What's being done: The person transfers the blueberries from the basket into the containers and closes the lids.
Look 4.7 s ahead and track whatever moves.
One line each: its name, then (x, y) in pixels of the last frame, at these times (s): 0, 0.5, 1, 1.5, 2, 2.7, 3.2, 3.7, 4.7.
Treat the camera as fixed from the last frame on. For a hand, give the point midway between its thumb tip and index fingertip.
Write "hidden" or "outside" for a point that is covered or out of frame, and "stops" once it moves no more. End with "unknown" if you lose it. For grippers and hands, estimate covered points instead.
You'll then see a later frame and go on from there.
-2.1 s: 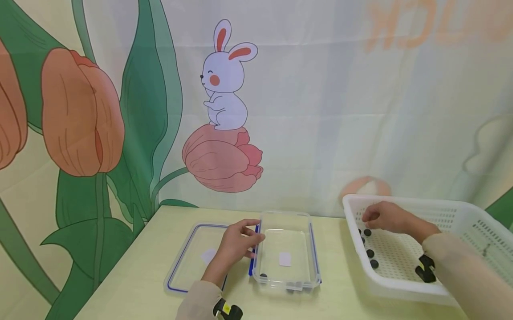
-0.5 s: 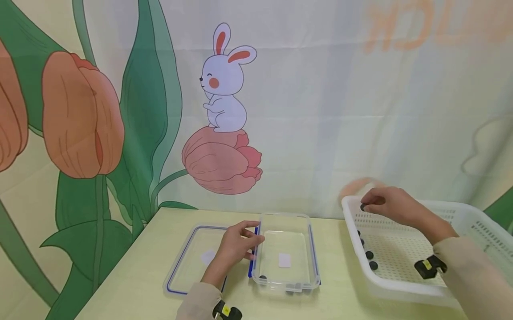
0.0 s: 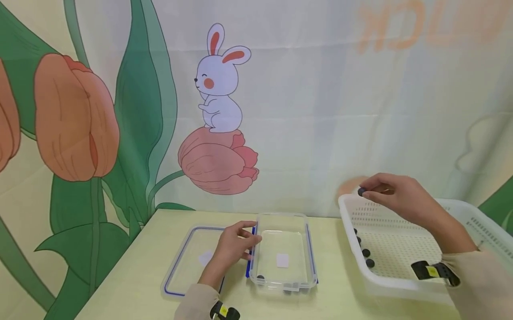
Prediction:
dark blueberry: (362, 191) (359, 197) (350, 209) (330, 225) (307, 246) (288, 272) (265, 230) stops
right hand: (353, 190) (353, 198) (344, 207) (324, 223) (303, 243) (284, 265) (295, 252) (326, 225) (356, 209)

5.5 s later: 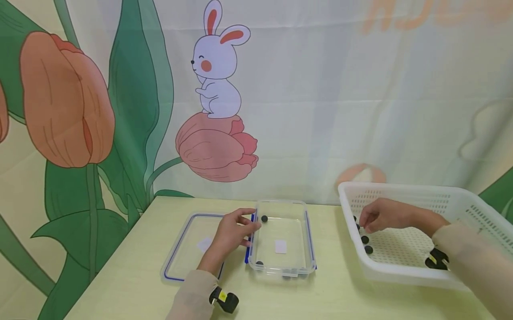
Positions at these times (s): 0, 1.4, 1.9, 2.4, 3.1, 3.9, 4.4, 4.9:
dark blueberry: (365, 239) (370, 203) (365, 188) (349, 199) (323, 225) (293, 257) (288, 259) (285, 267)
right hand: (355, 223) (362, 200) (358, 189) (342, 198) (319, 223) (289, 251) (285, 253) (294, 244)

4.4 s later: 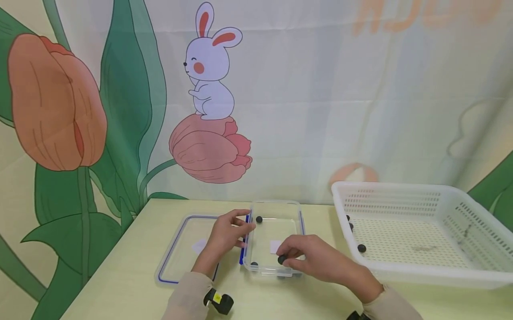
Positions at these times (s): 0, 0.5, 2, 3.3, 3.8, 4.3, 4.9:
right hand: (279, 252) (288, 243) (344, 195) (345, 222) (350, 221) (345, 221) (344, 223)

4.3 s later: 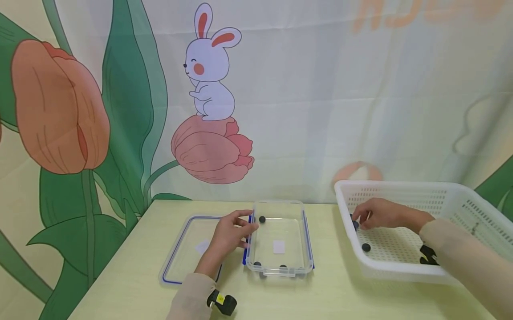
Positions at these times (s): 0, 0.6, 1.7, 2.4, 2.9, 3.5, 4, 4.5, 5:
lighter blue blueberry: (356, 225) (357, 227) (344, 190) (300, 233) (283, 252) (280, 258) (275, 261) (269, 265) (269, 265)
right hand: (349, 221) (348, 223) (337, 192) (297, 231) (280, 248) (276, 252) (277, 246) (297, 221) (323, 201)

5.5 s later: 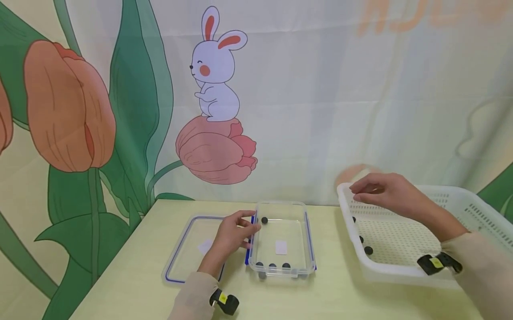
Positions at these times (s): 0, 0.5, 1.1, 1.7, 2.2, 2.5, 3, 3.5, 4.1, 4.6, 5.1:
dark blueberry: (368, 251) (368, 251) (368, 251) (368, 251) (368, 249) (367, 239) (365, 206) (352, 196) (326, 212) (306, 226) (296, 246)
right hand: (346, 192) (358, 203) (361, 227) (361, 239) (361, 241) (360, 234) (357, 205) (345, 196) (322, 211) (304, 225) (294, 242)

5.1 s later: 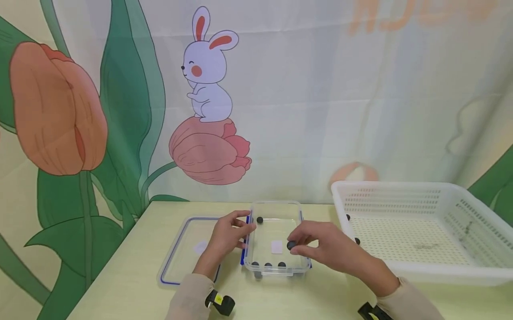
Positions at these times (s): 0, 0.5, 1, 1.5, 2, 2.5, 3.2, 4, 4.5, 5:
dark blueberry: (291, 245) (290, 254) (281, 261) (273, 267) stops
dark blueberry: (358, 241) (358, 241) (358, 241) (358, 241) (358, 241) (358, 241) (358, 241) (358, 241) (357, 239) (358, 230)
right hand: (288, 241) (286, 249) (290, 244) (304, 228) (328, 210) (344, 191) (347, 193) (350, 229) (350, 235) (349, 227)

